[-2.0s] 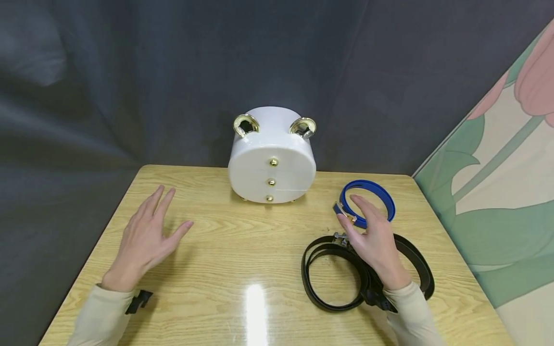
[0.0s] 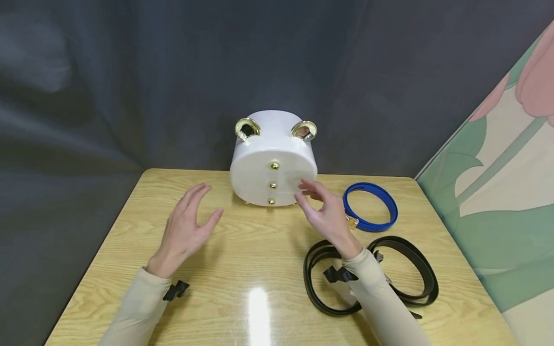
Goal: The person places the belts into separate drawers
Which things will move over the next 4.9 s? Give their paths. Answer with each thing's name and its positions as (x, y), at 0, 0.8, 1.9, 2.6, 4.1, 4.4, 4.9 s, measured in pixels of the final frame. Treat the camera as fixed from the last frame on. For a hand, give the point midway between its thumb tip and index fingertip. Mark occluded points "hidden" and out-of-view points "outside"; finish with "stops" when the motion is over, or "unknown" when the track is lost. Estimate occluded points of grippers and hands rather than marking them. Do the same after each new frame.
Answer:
white top drawer with gold knob: (274, 162) (274, 162) (274, 163) (275, 164) (275, 174) (275, 176) (275, 180)
left hand: (222, 199) (244, 190) (259, 181) (251, 180) (240, 176) stops
right hand: (304, 188) (291, 176) (280, 166) (280, 171) (281, 187) (281, 191) (280, 197)

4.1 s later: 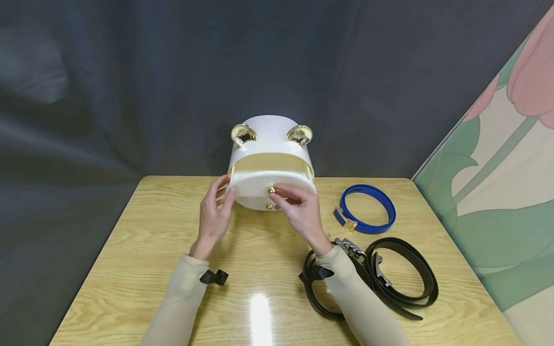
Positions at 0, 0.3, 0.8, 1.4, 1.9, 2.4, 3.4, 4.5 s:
right hand: (278, 192) (279, 196) (278, 202) (281, 205) (303, 209) (325, 211) (353, 213) (349, 218)

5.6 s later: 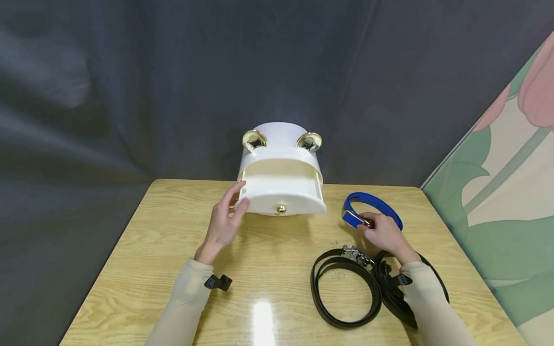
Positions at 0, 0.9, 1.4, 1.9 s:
blue belt with gold buckle: (372, 212) (368, 210) (369, 201) (369, 195)
right hand: (364, 221) (368, 217) (369, 212) (372, 208)

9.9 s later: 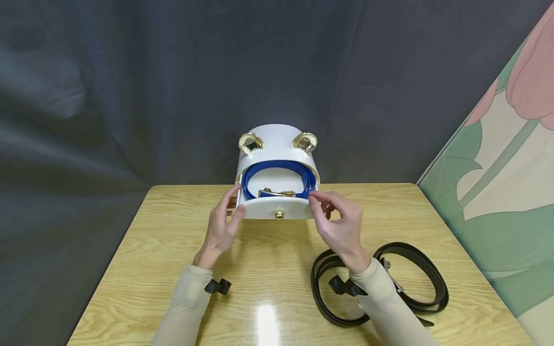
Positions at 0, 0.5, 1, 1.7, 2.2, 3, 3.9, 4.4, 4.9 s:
left hand: (248, 195) (247, 195) (247, 196) (247, 195) (246, 194) (246, 187) stops
right hand: (316, 197) (288, 222) (286, 220) (285, 219) (285, 218) (288, 210) (286, 206) (285, 203) (284, 199)

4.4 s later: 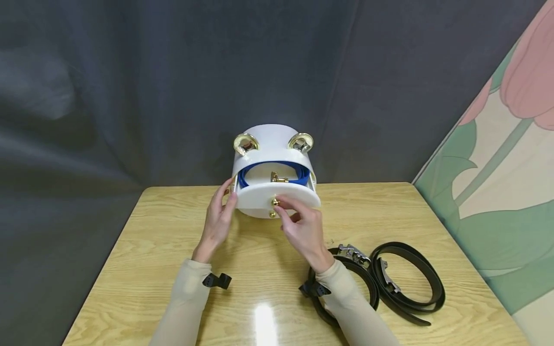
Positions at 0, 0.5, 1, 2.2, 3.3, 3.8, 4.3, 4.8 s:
white top drawer with gold knob: (276, 189) (275, 187) (274, 186) (273, 180) (274, 176) stops
right hand: (281, 204) (280, 200) (280, 197) (280, 188) (280, 181) stops

